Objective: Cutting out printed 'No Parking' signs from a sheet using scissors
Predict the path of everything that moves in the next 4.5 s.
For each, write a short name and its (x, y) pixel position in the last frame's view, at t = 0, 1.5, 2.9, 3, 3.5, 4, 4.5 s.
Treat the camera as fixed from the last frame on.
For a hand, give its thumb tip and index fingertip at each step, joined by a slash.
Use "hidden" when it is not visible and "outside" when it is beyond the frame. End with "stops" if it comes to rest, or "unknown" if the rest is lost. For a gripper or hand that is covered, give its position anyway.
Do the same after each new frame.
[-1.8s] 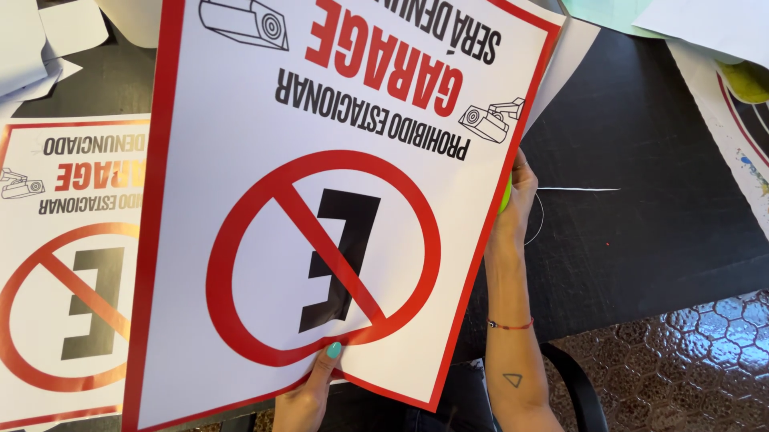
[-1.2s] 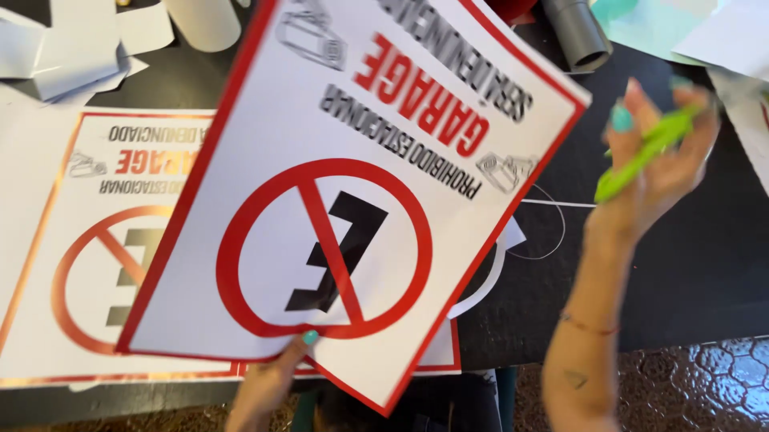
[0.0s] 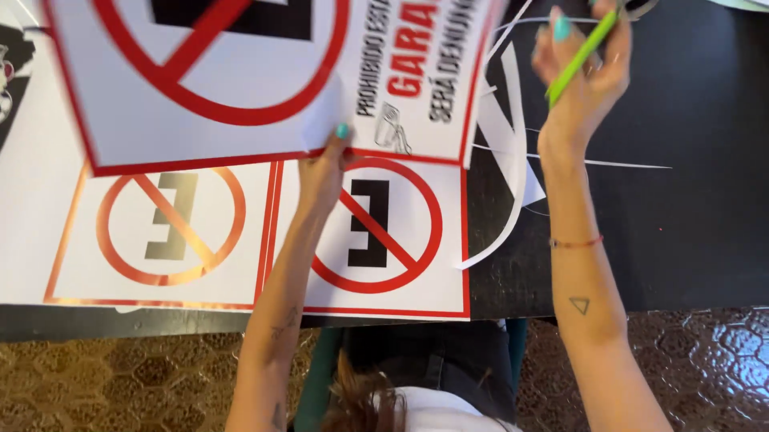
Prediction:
single No Parking sign: (270, 36) (256, 67) (249, 72) (249, 71) (247, 72) (246, 70) (248, 65)
green-handled scissors: (604, 26) (441, 160) stops
left hand: (347, 133)/(343, 132) (282, 127)/(271, 101) (281, 134)/(268, 106) (281, 134)/(269, 106) (280, 137)/(269, 111) (281, 137)/(269, 111) (283, 132)/(276, 106)
right hand: (551, 40)/(591, 20) (426, 199)/(417, 167) (425, 199)/(423, 175) (424, 199)/(424, 175) (425, 199)/(423, 177) (424, 196)/(423, 178) (421, 192)/(421, 174)

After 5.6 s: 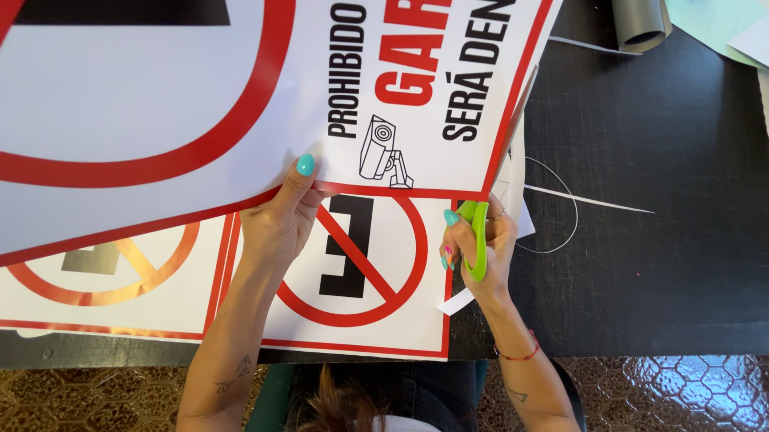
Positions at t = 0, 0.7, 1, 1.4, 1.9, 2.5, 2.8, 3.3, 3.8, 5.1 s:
single No Parking sign: (258, 54) (255, 47) (251, 43) (254, 32) (250, 11) (196, 28) (192, 18) (203, 30) (189, 26) (185, 26)
green-handled scissors: (485, 196) (484, 196) (483, 197) (489, 198) (514, 167) (475, 182) (469, 176) (470, 186) (466, 194) (456, 216)
left hand: (301, 162)/(306, 142) (298, 160)/(305, 137) (298, 160)/(305, 138) (312, 176)/(324, 160) (317, 154)/(335, 141) (286, 172)/(304, 141) (282, 170)/(297, 144) (291, 177)/(298, 153) (288, 169)/(294, 140) (286, 169)/(292, 143)
right hand: (449, 217)/(451, 199) (449, 217)/(451, 197) (447, 215)/(451, 197) (449, 215)/(455, 199) (494, 220)/(471, 171) (438, 191)/(436, 128) (439, 183)/(440, 124) (440, 180)/(443, 129) (436, 176)/(444, 130) (428, 169)/(438, 138)

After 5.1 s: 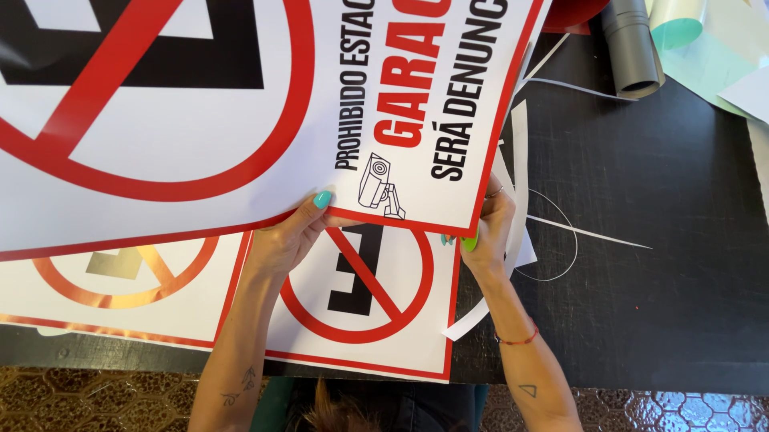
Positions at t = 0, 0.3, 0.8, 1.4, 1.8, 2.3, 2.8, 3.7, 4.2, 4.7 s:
single No Parking sign: (262, 66) (270, 63) (320, 72) (321, 72) (323, 71) (325, 72) (319, 75) (342, 91) stops
green-handled scissors: (472, 238) (473, 244) (517, 221) (515, 223) (514, 224) (511, 227) (521, 223) (539, 215) stops
left hand: (328, 187)/(336, 165) (330, 194)/(339, 177) (348, 211)/(361, 201) (353, 209)/(371, 202) (353, 208)/(371, 201) (352, 209)/(369, 195) (349, 211)/(367, 195) (352, 226)/(368, 205) stops
right hand: (448, 194)/(458, 167) (450, 192)/(460, 180) (489, 181)/(495, 168) (485, 185)/(496, 168) (484, 185)/(496, 173) (483, 182)/(496, 176) (484, 182)/(494, 183) (517, 176)/(528, 160) (511, 176)/(524, 160) (508, 176)/(523, 164)

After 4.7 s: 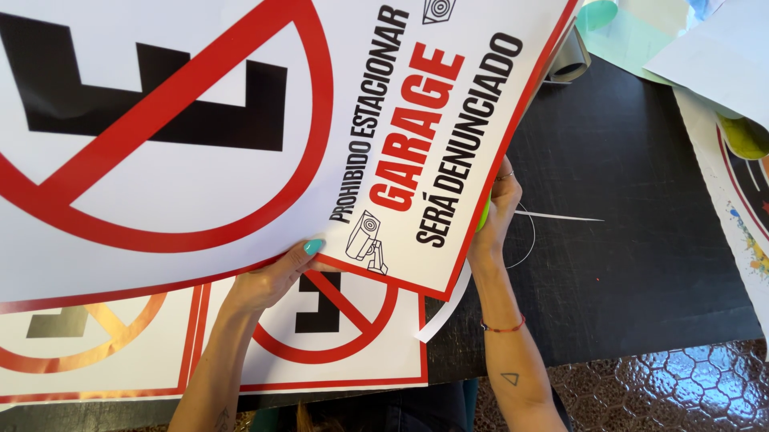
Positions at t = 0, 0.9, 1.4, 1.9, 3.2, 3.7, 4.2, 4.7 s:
single No Parking sign: (282, 108) (304, 120) (304, 117) (306, 116) (307, 113) (326, 134) (501, 155) (627, 197)
green-handled scissors: (488, 206) (510, 200) (508, 202) (505, 207) (561, 152) (609, 168) (648, 321) (692, 335)
left hand: (312, 240)/(324, 219) (321, 254)/(332, 231) (320, 254)/(331, 233) (320, 254)/(329, 233) (315, 249)/(329, 229) (294, 261)/(300, 226) (409, 191)/(384, 146) (405, 335)/(424, 307)
right hand: (457, 171)/(469, 158) (480, 167)/(490, 157) (479, 169)/(490, 156) (476, 169)/(490, 159) (530, 149)/(539, 144) (553, 173)/(582, 155) (628, 294)/(653, 296) (704, 326)/(707, 338)

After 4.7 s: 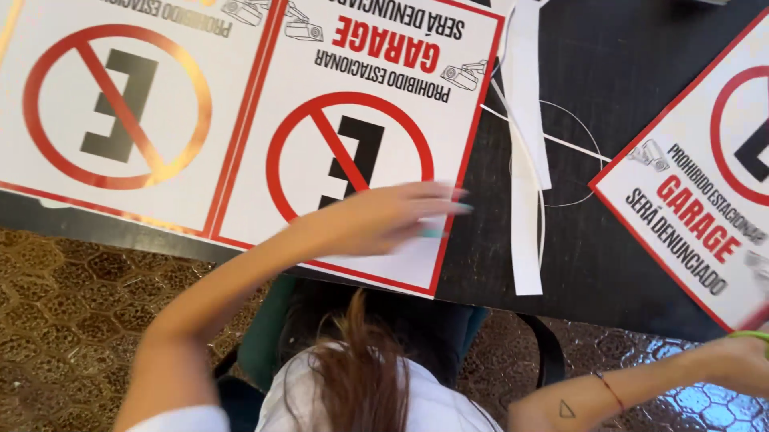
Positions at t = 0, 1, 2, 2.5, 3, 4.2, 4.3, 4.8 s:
single No Parking sign: (745, 168) hidden hidden (599, 188) stops
green-handled scissors: (755, 337) (487, 145) (596, 111) (625, 52) (630, 108) (399, 194) stops
sheet with two No Parking signs: (210, 102) (262, 92) (289, 52) (340, 41) (355, 47) (384, 102) stops
left hand: (436, 236)/(465, 212) outside outside (107, 123)/(126, 109) (321, 128)/(331, 129) (384, 137)/(386, 131) (380, 134)/(386, 130) (380, 132)/(386, 128)
right hand: outside (451, 140)/(479, 135) (570, 69)/(581, 72) (602, 43)/(605, 44) (647, 86)/(622, 103) (377, 218)/(375, 205) stops

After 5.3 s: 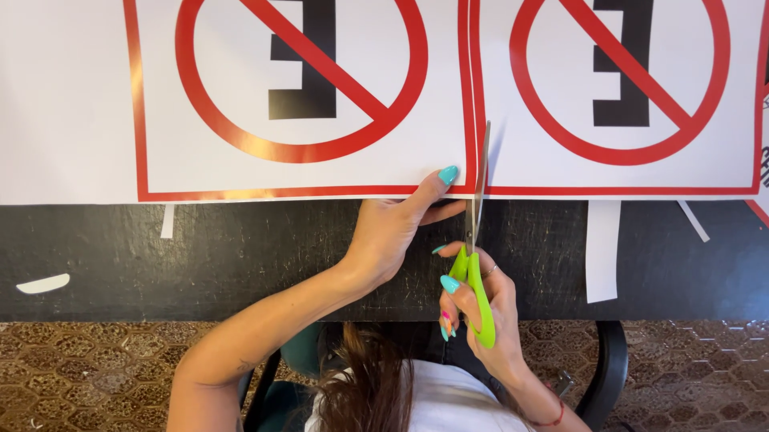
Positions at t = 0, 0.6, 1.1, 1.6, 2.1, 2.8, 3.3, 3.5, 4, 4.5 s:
green-handled scissors: (471, 242) (460, 242) (462, 245) (463, 248) (462, 249) (462, 242) (465, 219) stops
sheet with two No Parking signs: (415, 58) (399, 61) (394, 59) (399, 50) (397, 48) (402, 38) (398, 35) stops
left hand: (447, 175)/(448, 158) (435, 174)/(445, 181) (429, 169)/(442, 166) (431, 165)/(442, 164) (430, 164)/(439, 158) (436, 166)/(446, 167) (433, 163)/(443, 164) (432, 162)/(442, 159) (429, 160)/(440, 160) (433, 161)/(442, 168)
right hand: (446, 282)/(439, 258) (441, 281)/(433, 260) (443, 288)/(435, 261) (446, 288)/(437, 264) (443, 284)/(436, 265) (436, 272)/(433, 259) (443, 256)/(436, 238) (441, 251)/(436, 238) (440, 252)/(435, 240) (436, 244)/(435, 234)

